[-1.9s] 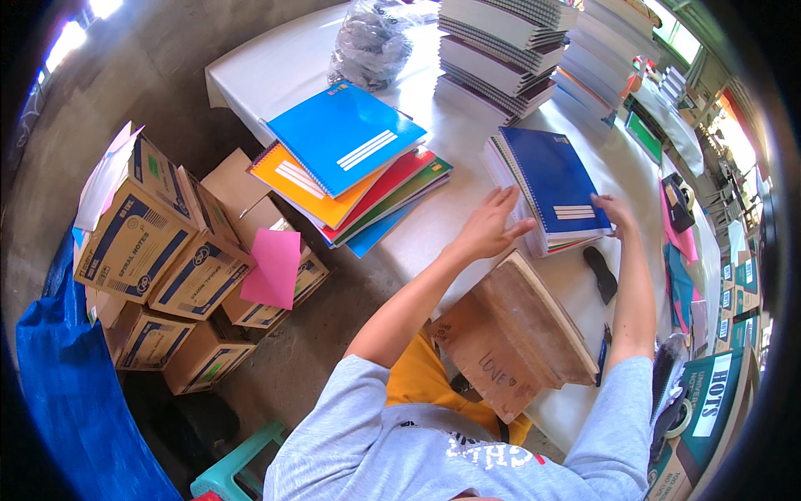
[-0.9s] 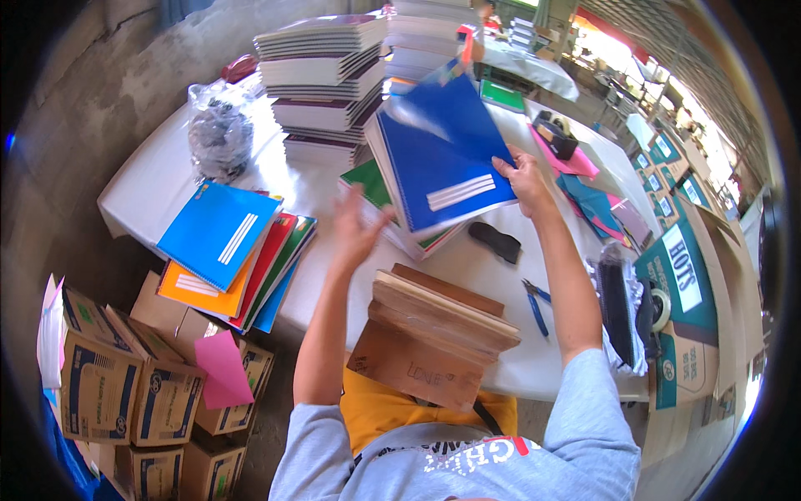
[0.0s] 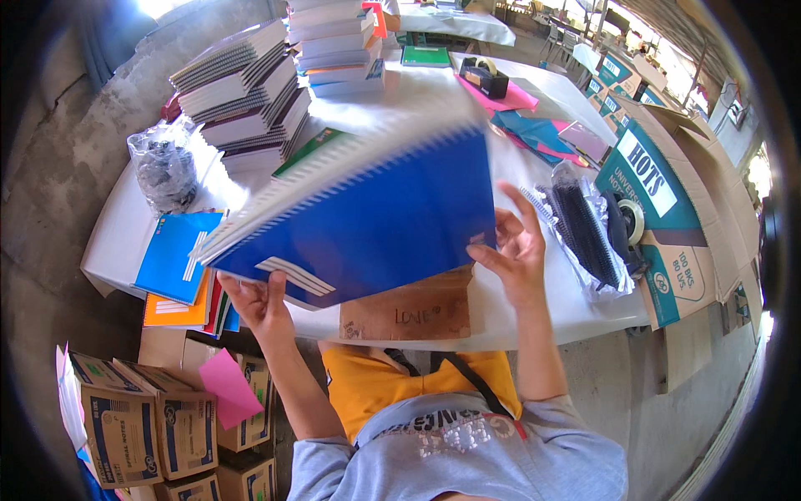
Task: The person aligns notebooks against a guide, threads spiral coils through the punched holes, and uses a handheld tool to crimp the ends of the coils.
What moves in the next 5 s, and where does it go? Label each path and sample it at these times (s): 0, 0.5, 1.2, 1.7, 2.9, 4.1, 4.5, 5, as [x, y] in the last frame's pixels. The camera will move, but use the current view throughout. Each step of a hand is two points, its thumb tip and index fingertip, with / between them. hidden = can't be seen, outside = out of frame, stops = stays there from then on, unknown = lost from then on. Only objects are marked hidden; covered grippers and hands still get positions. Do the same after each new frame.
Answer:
dark blue notebook: [369, 225] [397, 312] [379, 149] [387, 169] [389, 223] [391, 213] [387, 212] [384, 210]
black spiral coil: hidden hidden hidden hidden [539, 189] [540, 226] stops
left hand: [283, 272]/[232, 247] [340, 302]/[325, 286] [324, 241]/[306, 224] [326, 246]/[309, 232] [496, 225]/[490, 196] [482, 211]/[482, 203] [472, 205]/[476, 199] [479, 201]/[480, 196]
right hand: [474, 251]/[499, 192] [470, 306]/[476, 288] [474, 198]/[486, 170] [465, 217]/[474, 192] [526, 197]/[511, 180] [514, 210]/[496, 194] [513, 205]/[492, 190] [514, 195]/[493, 181]

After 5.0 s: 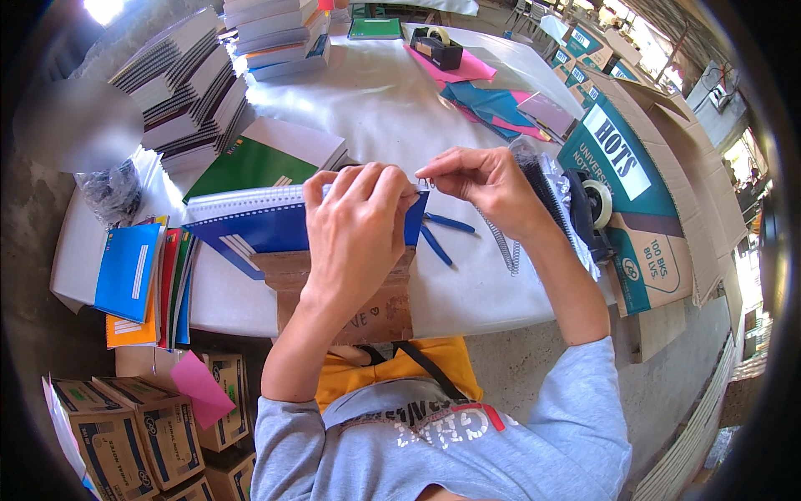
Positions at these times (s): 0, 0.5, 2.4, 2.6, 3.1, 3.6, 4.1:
dark blue notebook: [290, 223] [283, 226] [266, 235] [267, 233] [266, 244] stops
black spiral coil: [486, 223] [477, 190] [457, 215] [455, 217] [446, 232] [457, 254] [460, 245]
black rubber pad: [381, 175] [381, 175] [381, 175] [381, 175] [381, 175] [371, 168] [468, 194]
left hand: [402, 201]/[403, 196] [406, 201]/[393, 198] [395, 229]/[378, 187] [394, 225]/[378, 198] [392, 241]/[357, 227] [386, 248]/[342, 227] [390, 242]/[335, 237]
right hand: [449, 187]/[421, 175] [447, 193]/[424, 180] [425, 210]/[408, 205] [425, 213]/[410, 209] [432, 225]/[412, 220] [385, 185]/[375, 165] [437, 202]/[429, 207]

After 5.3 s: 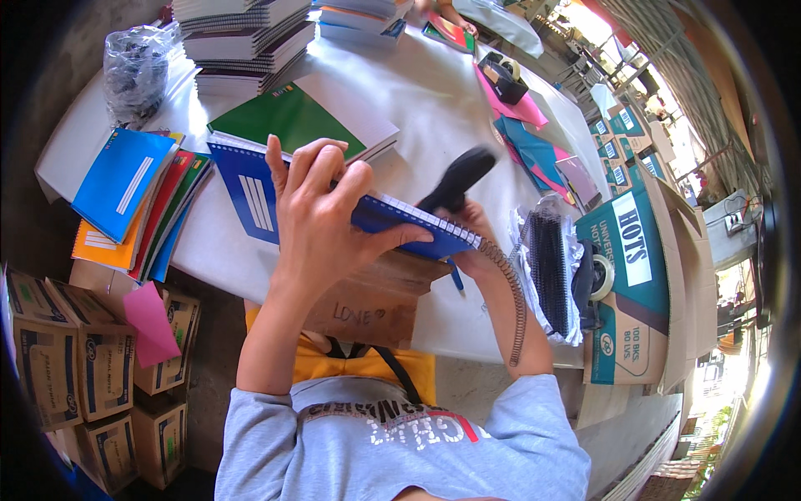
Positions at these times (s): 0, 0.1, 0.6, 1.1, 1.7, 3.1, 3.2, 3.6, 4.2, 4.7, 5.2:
dark blue notebook: [350, 210] [366, 211] [364, 249] [356, 244] [367, 246] [366, 243] [367, 243] [354, 225] [344, 233] [370, 240] [369, 242]
black spiral coil: [513, 282] [513, 271] [507, 315] [495, 311] [500, 299] [472, 268] [451, 255] [430, 236] [404, 230] [417, 226] [416, 241]
black rubber pad: [458, 179] [421, 190] [516, 285] [530, 282] [475, 240] [496, 202] [413, 181] [459, 168] [418, 129] [446, 155] [415, 178]
left hand: [417, 234]/[363, 192] [419, 237]/[366, 194] [435, 274]/[376, 233] [432, 282]/[374, 234] [433, 277]/[376, 229] [372, 229]/[311, 171] [378, 228]/[322, 166] [383, 228]/[322, 167] [372, 235]/[315, 162] [366, 212]/[309, 162] [340, 215]/[277, 168]
right hand: [430, 219]/[420, 200] [418, 233]/[414, 218] [480, 279]/[463, 254] [505, 279]/[482, 265] [467, 248]/[452, 240] [419, 184]/[398, 169] [421, 176]/[398, 163] [416, 167]/[405, 153] [421, 137]/[400, 116] [404, 160]/[385, 144] [376, 167]/[333, 159]

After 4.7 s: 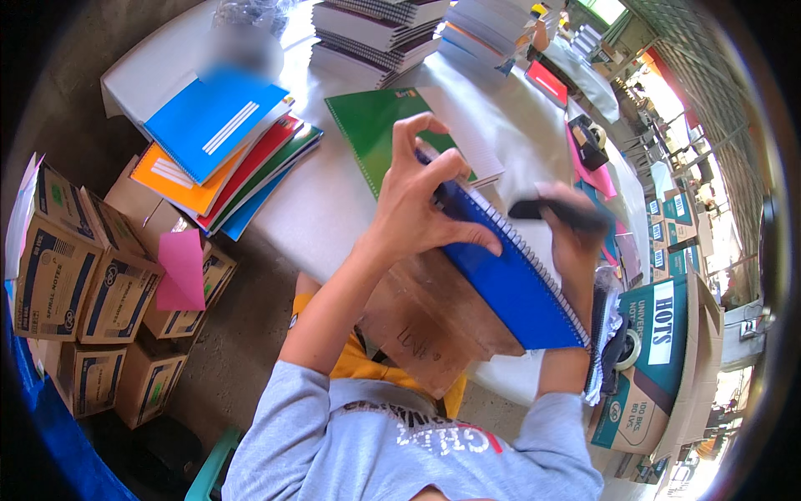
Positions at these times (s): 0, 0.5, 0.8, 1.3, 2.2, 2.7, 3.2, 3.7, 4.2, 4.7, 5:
dark blue notebook: [494, 269] [494, 271] [489, 279] [478, 272] [460, 220] [475, 283] [471, 276] [476, 276] [308, 84] [205, 130] [205, 130]
green notebook: [376, 132] [376, 132] [376, 132] [376, 132] [376, 132] [376, 132] [376, 132] [376, 132] [376, 132] [376, 132] [405, 141]
black spiral coil: [538, 269] [536, 282] [537, 297] [518, 282] [495, 185] [527, 314] [517, 311] [520, 315] [190, 51] [161, 173] [161, 173]
black rubber pad: [561, 213] [537, 227] [448, 230] [417, 183] [530, 211] stops
blue-handled pliers: [548, 310] [548, 310] [548, 310] [548, 310] [548, 310] [560, 313] [557, 418] [510, 420] [575, 338] [524, 267] [527, 274]
left hand: [494, 243]/[461, 182] [474, 239]/[431, 177] [467, 232]/[416, 152] [460, 228]/[412, 140] [359, 78]/[353, 84] [467, 351]/[490, 352] [452, 357]/[487, 348] [458, 360]/[485, 351] [162, 158]/[156, 150] [217, 164]/[184, 166] [387, 155]/[354, 130]
right hand: [530, 207]/[524, 190] [522, 210]/[503, 194] [499, 203]/[485, 184] [477, 180]/[462, 162] [519, 279]/[550, 255] [515, 295]/[536, 283] [474, 408]/[509, 381] [481, 418]/[458, 393] [567, 323]/[583, 295] [519, 268]/[532, 247] [517, 168]/[529, 161]

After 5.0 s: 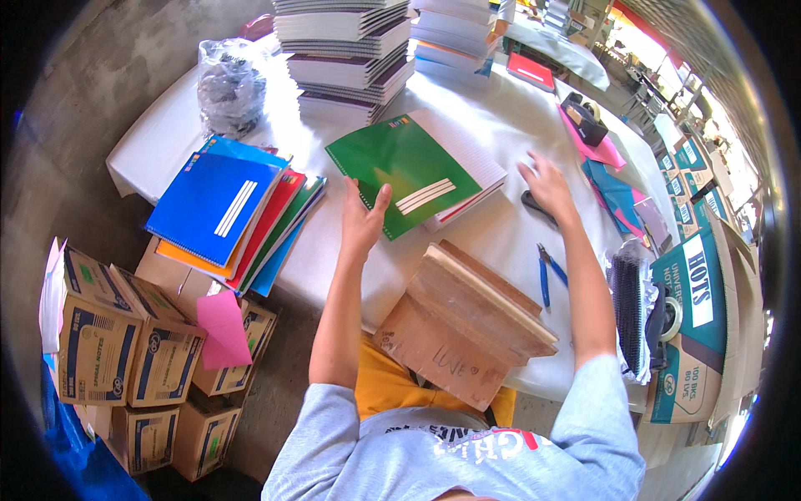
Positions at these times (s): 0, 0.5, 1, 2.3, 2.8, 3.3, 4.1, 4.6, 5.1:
green notebook: [400, 173] [439, 168] [469, 154] [495, 325] [487, 314] [542, 178] [495, 243] [480, 245] [481, 246]
black spiral coil: hidden hidden hidden hidden hidden hidden [616, 262] [627, 273] [623, 298]
left hand: [388, 189]/[353, 173] [439, 186]/[381, 169] [428, 182]/[400, 167] [434, 309]/[401, 267] [433, 324]/[407, 292] [431, 227]/[428, 209] [408, 256]/[398, 227] [590, 302]/[596, 262] [587, 306]/[602, 270]
right hand: [517, 168]/[527, 158] [465, 156]/[474, 161] [501, 136]/[511, 126] [552, 365]/[578, 342] [525, 360]/[541, 343] [606, 280]/[615, 265] [609, 262]/[619, 258] [629, 282]/[627, 254] [625, 295]/[618, 283]

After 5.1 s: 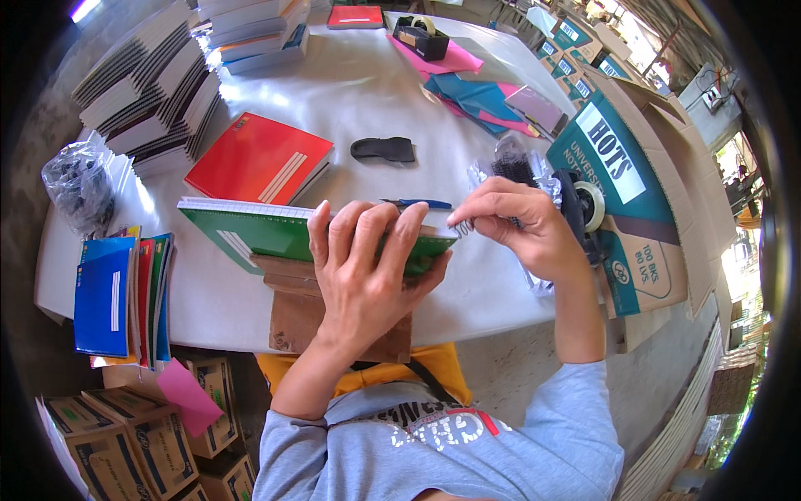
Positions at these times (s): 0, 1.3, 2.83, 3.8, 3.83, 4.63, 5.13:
green notebook: [298, 235] [313, 257] [291, 241] [289, 238] [291, 236] [297, 220] [355, 213]
black spiral coil: [473, 228] [469, 309] [486, 281] [514, 286] [506, 279] [497, 293] [475, 249]
black rubber pad: [383, 149] [383, 149] [379, 150] [471, 246] [511, 254] [481, 251] [443, 218]
left hand: [432, 254]/[418, 209] [406, 293]/[425, 281] [439, 277]/[397, 258] [440, 270]/[388, 251] [440, 269]/[388, 251] [443, 267]/[365, 185] [364, 233]/[295, 192]
right hand: [476, 222]/[455, 213] [477, 312]/[451, 303] [402, 159]/[378, 139] [476, 244]/[469, 240] [494, 240]/[486, 239] [451, 224]/[432, 228] [417, 195]/[400, 191]

